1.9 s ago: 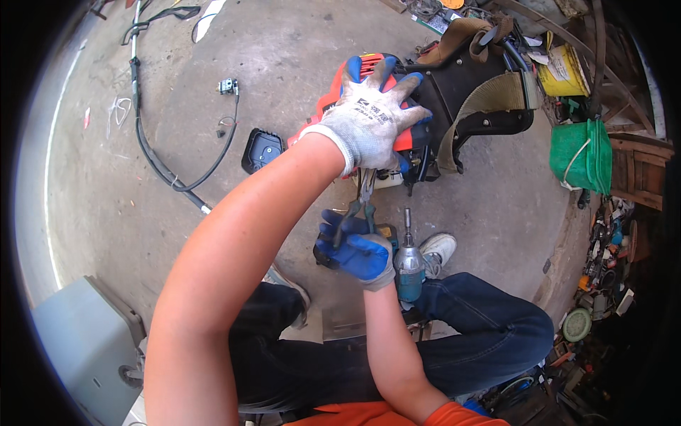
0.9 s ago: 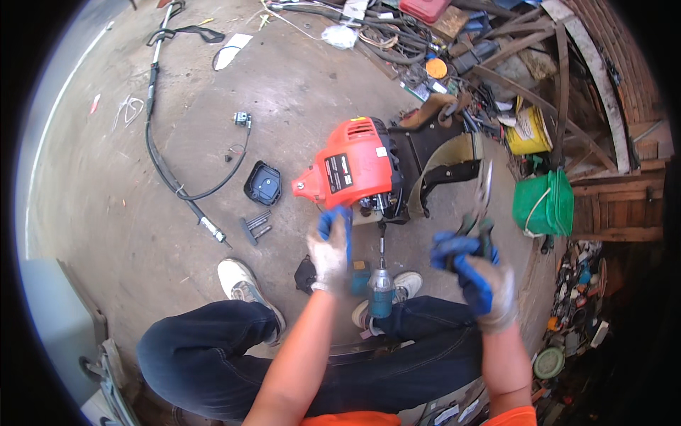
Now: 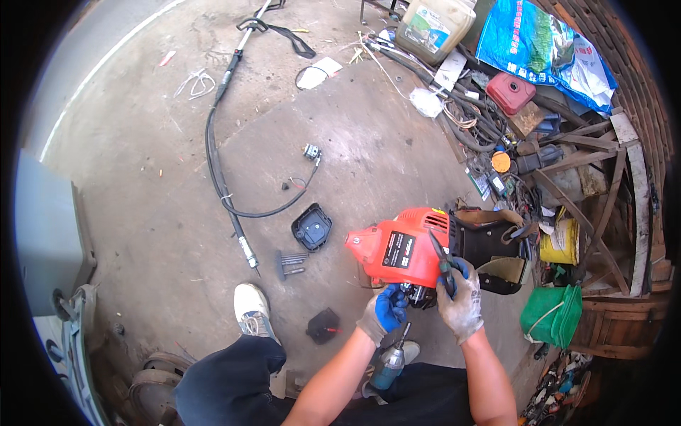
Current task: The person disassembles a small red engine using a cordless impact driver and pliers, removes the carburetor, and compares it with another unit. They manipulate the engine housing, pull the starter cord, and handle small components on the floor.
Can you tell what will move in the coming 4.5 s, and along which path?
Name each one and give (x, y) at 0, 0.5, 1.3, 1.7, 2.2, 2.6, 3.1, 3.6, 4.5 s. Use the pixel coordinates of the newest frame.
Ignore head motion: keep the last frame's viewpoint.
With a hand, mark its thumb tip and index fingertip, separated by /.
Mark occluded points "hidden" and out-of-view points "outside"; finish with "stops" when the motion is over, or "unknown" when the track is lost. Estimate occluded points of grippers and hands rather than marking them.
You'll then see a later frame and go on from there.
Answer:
long-nose pliers: (444, 263) (440, 266) (441, 264) (440, 264) (442, 268) (433, 264) stops
left hand: (394, 282)/(401, 286) (387, 277)/(399, 275) (390, 275)/(398, 278) (389, 280)/(399, 281) (391, 285)/(400, 285) (383, 283)/(395, 282) (384, 279)/(392, 278) stops

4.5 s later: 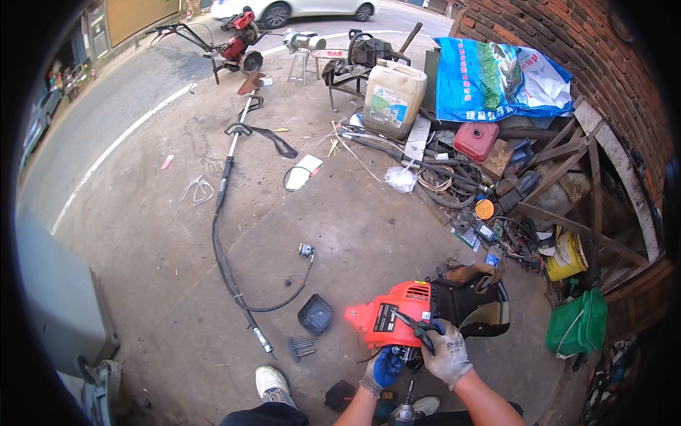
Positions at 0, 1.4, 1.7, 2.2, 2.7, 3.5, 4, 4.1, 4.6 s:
long-nose pliers: (417, 328) (415, 328) (415, 329) (414, 328) (413, 328) (416, 328) (416, 313) (418, 307) (435, 279)
left hand: (383, 347)/(396, 343) (384, 347)/(393, 348) (384, 345)/(394, 346) (387, 345)/(392, 349) (386, 349)/(397, 348) (387, 353)/(395, 351) (385, 372)/(390, 369) (382, 371)/(387, 369) (359, 388)/(356, 386)
right hand: (424, 347)/(425, 336) (424, 347)/(425, 337) (424, 347)/(425, 337) (424, 347)/(425, 336) (423, 347)/(425, 336) (424, 345)/(425, 333) (429, 341)/(427, 328) (431, 339)/(431, 327) (459, 348)/(461, 336)

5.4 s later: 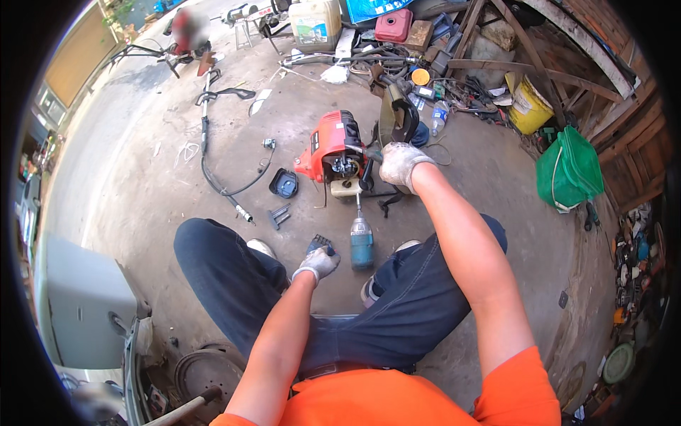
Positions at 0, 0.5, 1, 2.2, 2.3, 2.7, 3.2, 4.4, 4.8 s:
long-nose pliers: (372, 153) (343, 212) (339, 223) (423, 260) stops
green plastic tool bucket: (568, 170) (568, 170) (568, 170) (568, 170) (568, 170) (572, 172) (567, 186) (536, 233) (536, 233)
left hand: (339, 257)/(332, 253) (340, 259)/(334, 257) (344, 260)/(340, 258) (304, 130)/(308, 128) (294, 125)/(298, 125) (243, 150)/(237, 142) (271, 123)/(265, 108) (275, 140)/(273, 133) (268, 113)/(275, 117)
right hand: (387, 171)/(388, 167) (330, 221)/(332, 224) (329, 240)/(333, 234) (534, 201)/(547, 209) (537, 197)/(552, 205) (569, 178)/(577, 175) (562, 213)/(560, 217) (516, 229)/(514, 227) (573, 214)/(577, 206)

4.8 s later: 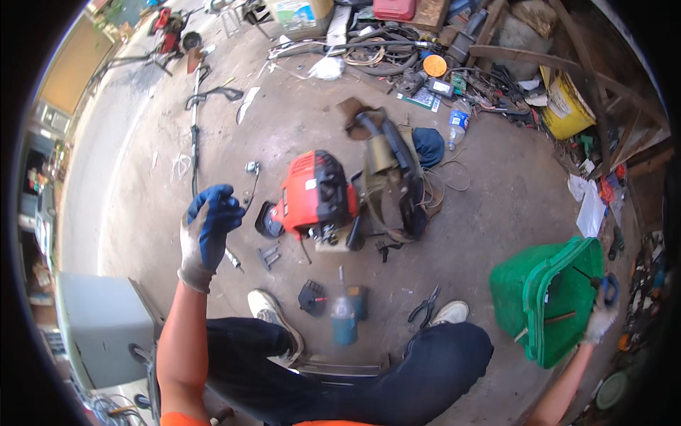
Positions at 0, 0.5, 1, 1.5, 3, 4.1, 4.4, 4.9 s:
long screwdriver: (592, 279) (364, 276) (337, 231) (334, 224) (345, 214) (338, 213) stops
left hand: (215, 195)/(229, 189) (152, 246)/(171, 237) (150, 252)/(168, 237) (157, 249)/(175, 236) (176, 252)/(193, 247) (183, 255)/(198, 251) stops
right hand: (600, 290)/(606, 279) (342, 339)/(345, 316) (324, 285)/(323, 261) (328, 270)/(325, 248) (329, 259)/(327, 243) (331, 251)/(332, 241) stops

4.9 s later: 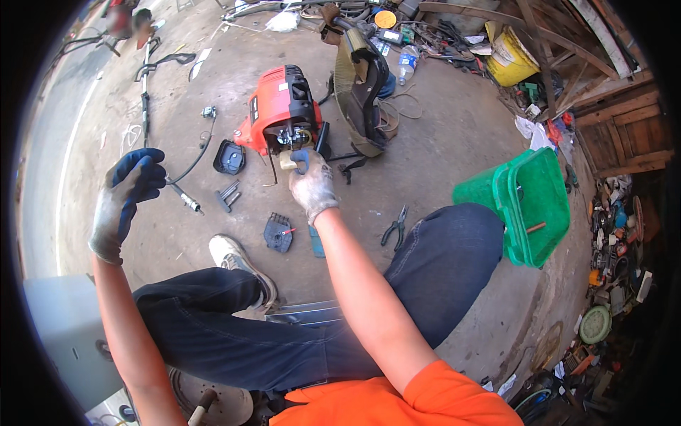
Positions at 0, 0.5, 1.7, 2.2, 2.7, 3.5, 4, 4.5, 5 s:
red engine with backpack frame: (279, 106) (279, 106) (279, 106) (279, 106) (279, 106) (282, 125) (289, 125) (284, 137) (293, 145)
long screwdriver: (293, 146) (290, 145) (298, 150) (297, 152) (324, 155) (376, 210) stops
left hand: (145, 157)/(160, 157) (150, 160)/(164, 162) (170, 183)/(174, 174) (174, 185)/(178, 174) (179, 182)/(183, 168) (269, 179)/(299, 173) (257, 164)/(270, 154) (262, 159)/(275, 148) (271, 167)/(283, 154)
right hand: (296, 168)/(296, 158) (294, 167)/(294, 156) (292, 176)/(290, 156) (282, 180)/(281, 158) (320, 154)/(321, 150) (337, 25)/(375, 16) (336, 55)/(340, 47) (345, 50)/(355, 53) (405, 125)/(406, 118)

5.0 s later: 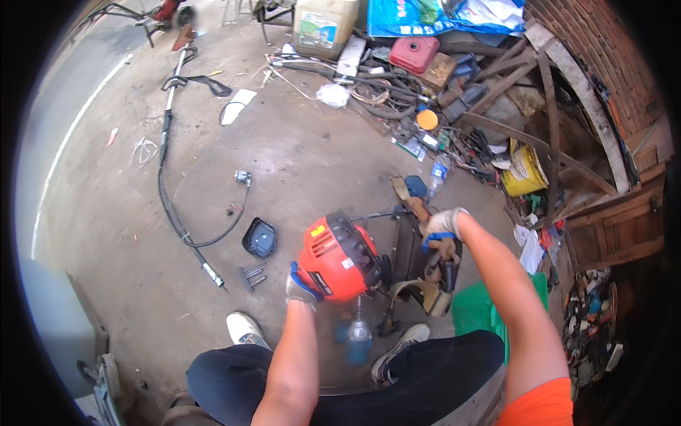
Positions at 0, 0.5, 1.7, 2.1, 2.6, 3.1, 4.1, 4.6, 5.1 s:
red engine with backpack frame: (339, 257) (347, 258) (444, 239) (440, 258) (393, 253) (359, 251) (342, 206) stops
metal carburetor on throttle cable: (243, 177) (243, 177) (243, 177) (243, 177) (243, 177) (243, 177) (243, 177) (283, 205) (242, 230)
left hand: (302, 258)/(315, 248) (289, 231)/(298, 220) (253, 172)/(294, 129) (289, 177)/(321, 151) (309, 216)/(333, 204) (302, 240)/(320, 233) (258, 205)/(248, 195) (266, 208)/(267, 208) (228, 249)/(228, 241)
right hand: (442, 262)/(442, 252) (463, 268)/(465, 258) (612, 301)/(633, 262) (627, 291)/(641, 235) (512, 218)/(507, 201) (409, 184)/(412, 179) (475, 292)/(477, 280) (376, 332)/(389, 331) (374, 314)/(386, 318)

